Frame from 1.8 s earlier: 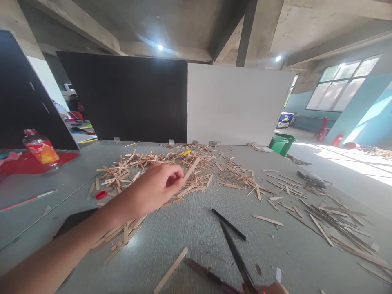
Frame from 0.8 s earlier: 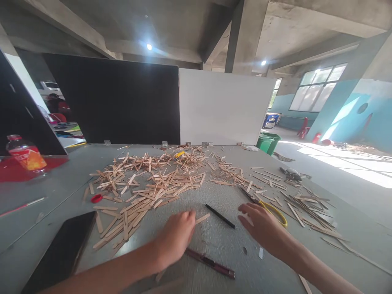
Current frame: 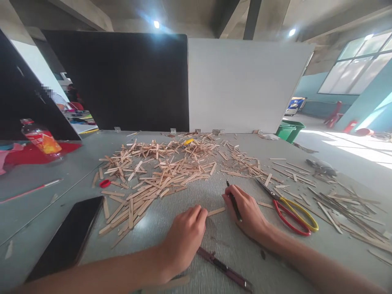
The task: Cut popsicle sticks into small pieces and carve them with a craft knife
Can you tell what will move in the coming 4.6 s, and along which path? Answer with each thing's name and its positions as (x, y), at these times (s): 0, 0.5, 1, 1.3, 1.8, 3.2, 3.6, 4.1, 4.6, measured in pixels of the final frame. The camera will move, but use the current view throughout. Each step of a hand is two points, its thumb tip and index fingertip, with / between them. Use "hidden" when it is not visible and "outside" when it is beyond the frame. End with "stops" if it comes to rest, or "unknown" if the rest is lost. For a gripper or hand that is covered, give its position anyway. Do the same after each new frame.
black pen: (234, 203) (230, 211) stops
wooden popsicle stick: hidden hidden hidden hidden hidden hidden (188, 179) (212, 183) (214, 185)
right hand: (226, 196)/(225, 199) (220, 207)/(219, 212) stops

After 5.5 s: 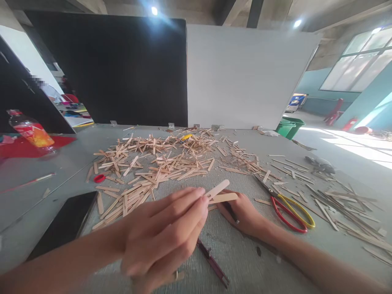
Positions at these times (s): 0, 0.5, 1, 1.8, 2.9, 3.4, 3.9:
black pen: (230, 210) (227, 205) (229, 209) (226, 199) (200, 187) stops
dark red craft knife: (211, 259) (211, 259) (211, 259) (211, 259) (219, 201) (228, 196) (229, 198)
wooden popsicle stick: hidden hidden (218, 198) (184, 187) (189, 191) (193, 201) (197, 189)
wooden popsicle stick: hidden hidden (218, 191) (181, 196) stops
right hand: (220, 204)/(219, 211) (219, 205)/(221, 211) (220, 204)/(217, 209) (229, 199)/(216, 188) (216, 202)/(218, 203) (223, 193)/(223, 195) (224, 199)/(222, 198)

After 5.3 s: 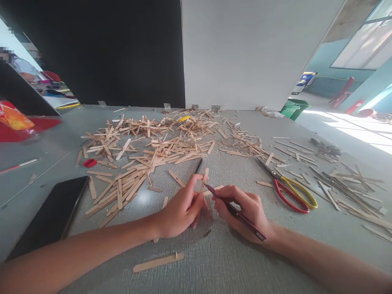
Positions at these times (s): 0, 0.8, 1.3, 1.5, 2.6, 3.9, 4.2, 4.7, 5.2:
dark red craft knife: (236, 213) (233, 216) (230, 217) (229, 217) (240, 201) (240, 200) (238, 200) (233, 208) (236, 212)
wooden popsicle stick: (204, 183) (202, 184) (202, 182) (202, 182) (211, 188) (212, 191) (203, 187) stops
left hand: (209, 193)/(209, 187) (209, 195)/(207, 189) (209, 191)/(207, 185) (209, 189)/(207, 184) (204, 189)/(212, 188) (207, 195)/(211, 196) (209, 187)/(203, 197) (211, 183)/(210, 189) (210, 184)/(204, 187)
right hand: (218, 202)/(215, 200) (215, 205)/(213, 211) (214, 205)/(211, 212) (214, 208)/(207, 212) (222, 187)/(215, 189) (221, 187)/(214, 190) (219, 185)/(214, 189) (216, 196)/(211, 197) (219, 202)/(214, 197)

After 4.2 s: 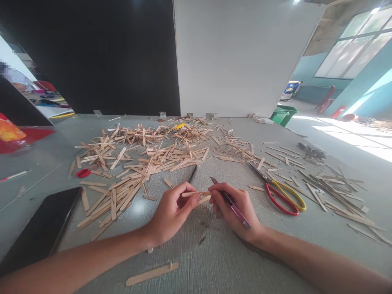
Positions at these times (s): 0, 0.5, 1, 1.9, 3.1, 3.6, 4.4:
dark red craft knife: (232, 205) (227, 213) (229, 218) (227, 218) (225, 219) (225, 218) (235, 214)
wooden popsicle stick: (197, 194) (195, 189) (197, 191) (196, 189) (195, 191) (195, 190) (199, 184)
left hand: (202, 194)/(197, 204) (204, 189)/(204, 196) (203, 191)/(198, 194) (206, 199)/(204, 195) (208, 199)/(200, 197) (208, 198)/(201, 195) (205, 193)/(206, 193)
right hand: (212, 192)/(208, 196) (210, 203)/(204, 204) (212, 208)/(207, 203) (209, 208)/(204, 206) (207, 210)/(205, 214) (207, 210)/(204, 214) (217, 201)/(212, 195)

